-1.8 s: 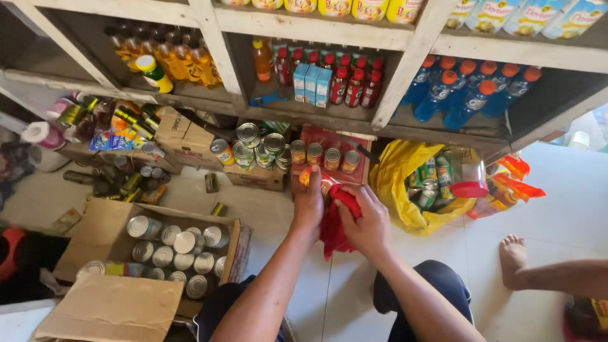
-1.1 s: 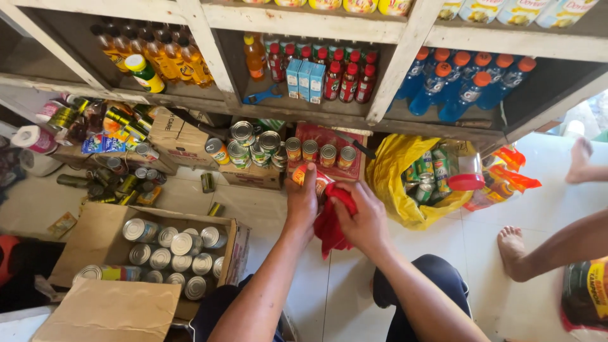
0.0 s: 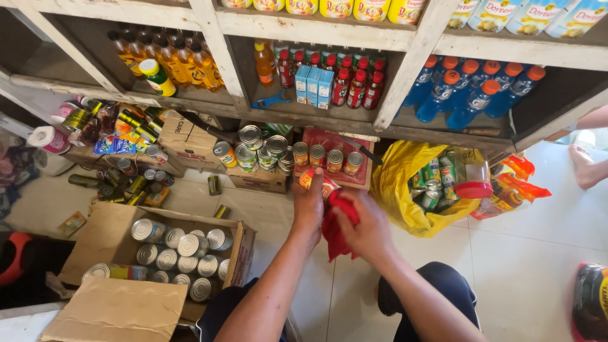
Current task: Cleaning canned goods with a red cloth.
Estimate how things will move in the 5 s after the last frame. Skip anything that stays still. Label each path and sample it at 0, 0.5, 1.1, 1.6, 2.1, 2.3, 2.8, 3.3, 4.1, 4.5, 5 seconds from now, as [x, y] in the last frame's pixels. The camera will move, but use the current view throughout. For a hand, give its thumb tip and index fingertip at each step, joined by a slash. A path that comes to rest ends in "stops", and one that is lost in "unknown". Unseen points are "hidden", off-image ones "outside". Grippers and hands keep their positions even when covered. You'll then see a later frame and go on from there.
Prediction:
red cloth: [339, 223] [338, 227] [336, 229] [340, 231] [334, 230] [341, 228] [347, 221] [335, 207] [342, 220] [337, 208] [341, 216]
left hand: [321, 164]/[311, 175] [316, 167]/[307, 177] [316, 165]/[308, 175] [320, 166]/[311, 175] [320, 166]/[311, 176] [320, 166]/[306, 177] [342, 172]/[316, 176] [320, 167]/[324, 168] [311, 164]/[327, 177] [309, 164]/[324, 174] [318, 174]/[333, 178]
right hand: [332, 209]/[337, 195] [332, 216]/[332, 200] [327, 221]/[325, 205] [338, 211]/[341, 195] [325, 219]/[329, 204] [339, 207]/[342, 193] [345, 201]/[349, 182] [321, 228]/[321, 190] [332, 216]/[325, 187] [327, 223]/[320, 196] [339, 209]/[334, 180]

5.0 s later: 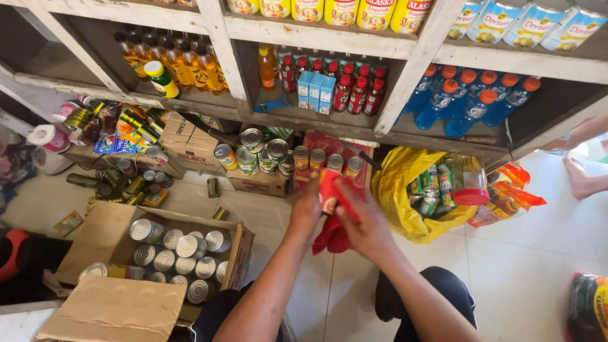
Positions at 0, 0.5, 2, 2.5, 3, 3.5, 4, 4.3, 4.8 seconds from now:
left hand: [318, 177]/[333, 183] [325, 174]/[337, 190] [319, 179]/[332, 188] [334, 184]/[342, 188] [322, 175]/[337, 184] [323, 173]/[336, 185] [327, 176]/[340, 186] [319, 174]/[335, 183] [316, 173]/[334, 180]
right hand: [338, 213]/[334, 184] [339, 213]/[331, 182] [328, 223]/[322, 195] [337, 213]/[331, 183] [345, 206]/[340, 177] [328, 221]/[323, 191] [336, 213]/[331, 184] [323, 227]/[318, 194] [340, 210]/[342, 176]

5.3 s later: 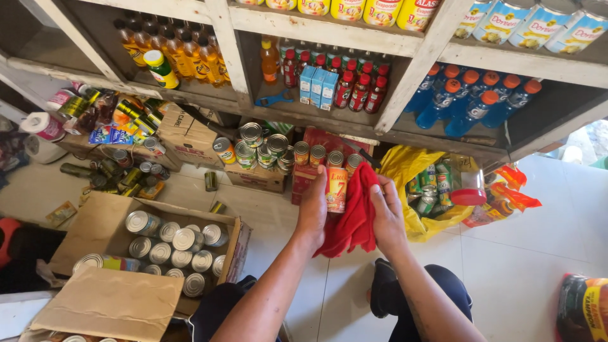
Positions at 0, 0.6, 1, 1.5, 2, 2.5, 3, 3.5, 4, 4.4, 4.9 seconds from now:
orange-red labeled can: [335, 189] [335, 190] [337, 190] [322, 182] [315, 175] [320, 189] [318, 188] [300, 169] [301, 168] [303, 170] [310, 173]
red cloth: [353, 215] [360, 207] [360, 208] [351, 199] [349, 196] [342, 202] [338, 204] [320, 197] [330, 202] [333, 199] [338, 202]
left hand: [322, 164]/[337, 173] [348, 172]/[344, 171] [369, 199]/[342, 181] [345, 183]/[329, 171] [337, 182]/[321, 161] [333, 212]/[321, 183] [332, 208]/[323, 189] [321, 171]/[307, 158] [309, 171]/[308, 163] [313, 173]/[311, 160] [321, 172]/[319, 164]
right hand: [376, 186]/[368, 176] [377, 184]/[369, 175] [366, 189]/[374, 173] [371, 187]/[366, 179] [374, 189]/[372, 172] [377, 190]/[372, 180] [377, 190]/[374, 180] [319, 240]/[315, 227] [369, 189]/[368, 166] [368, 185]/[365, 175] [370, 193]/[350, 184]

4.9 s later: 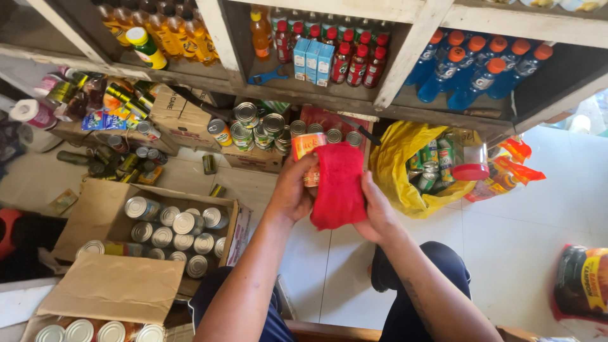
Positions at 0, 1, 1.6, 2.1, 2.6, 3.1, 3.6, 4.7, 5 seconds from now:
orange-red labeled can: [308, 156] [317, 163] [329, 171] [326, 168] [330, 165] [330, 171] [330, 163] [327, 167] [324, 161]
red cloth: [338, 185] [347, 184] [344, 187] [337, 183] [335, 188] [348, 184] [336, 191] [341, 199] [332, 196]
left hand: [319, 155]/[317, 146] [334, 155]/[324, 150] [326, 144]/[336, 146] [321, 142]/[330, 146] [322, 143]/[333, 147] [326, 148]/[334, 149] [323, 143]/[332, 148] [311, 144]/[320, 143] [304, 146]/[322, 148]
right hand: [371, 175]/[350, 166] [345, 192]/[352, 170] [334, 199]/[348, 158] [327, 206]/[337, 166] [325, 210]/[324, 172] [342, 192]/[345, 156] [333, 209]/[331, 173] [336, 198]/[339, 171] [325, 208]/[326, 172]

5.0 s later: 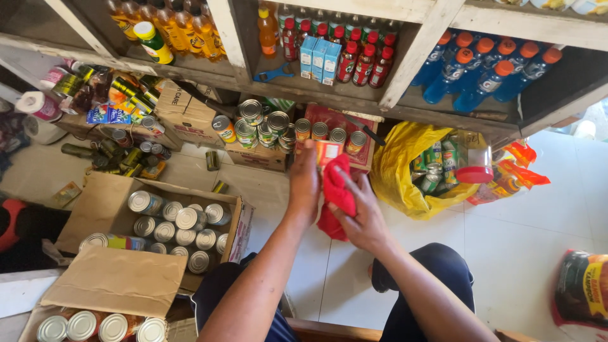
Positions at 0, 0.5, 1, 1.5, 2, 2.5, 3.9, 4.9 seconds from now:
red cloth: [336, 194] [351, 188] [342, 190] [342, 190] [353, 180] [352, 184] stops
left hand: [310, 143]/[327, 146] [326, 143]/[340, 158] [329, 155]/[336, 157] [328, 148]/[334, 135] [329, 146]/[329, 143] [333, 146]/[333, 145] [334, 148]/[335, 145] [328, 153]/[332, 142]
right hand: [329, 206]/[331, 169] [344, 190]/[354, 156] [332, 205]/[334, 171] [337, 203]/[338, 174] [345, 190]/[350, 160] [346, 196]/[348, 159] [346, 193]/[353, 159] [344, 195]/[348, 160]

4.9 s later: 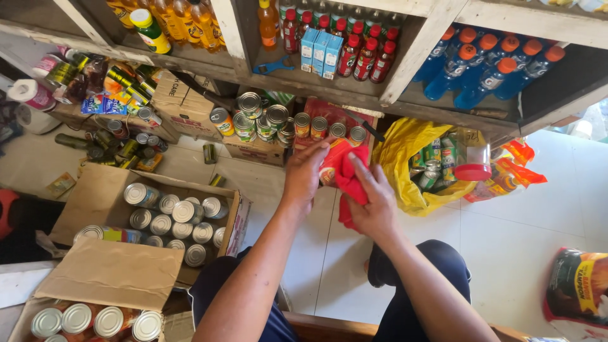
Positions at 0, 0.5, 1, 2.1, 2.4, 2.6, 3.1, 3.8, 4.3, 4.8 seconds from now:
red cloth: [353, 182] [354, 183] [353, 183] [339, 187] [352, 184] [339, 191] [344, 188] [338, 190] stops
right hand: [343, 191]/[347, 156] [342, 190]/[347, 156] [341, 190]/[345, 155] [331, 200]/[334, 165] [340, 185]/[350, 148] [330, 200]/[334, 166] [329, 197]/[339, 161] [332, 199]/[332, 169] stops

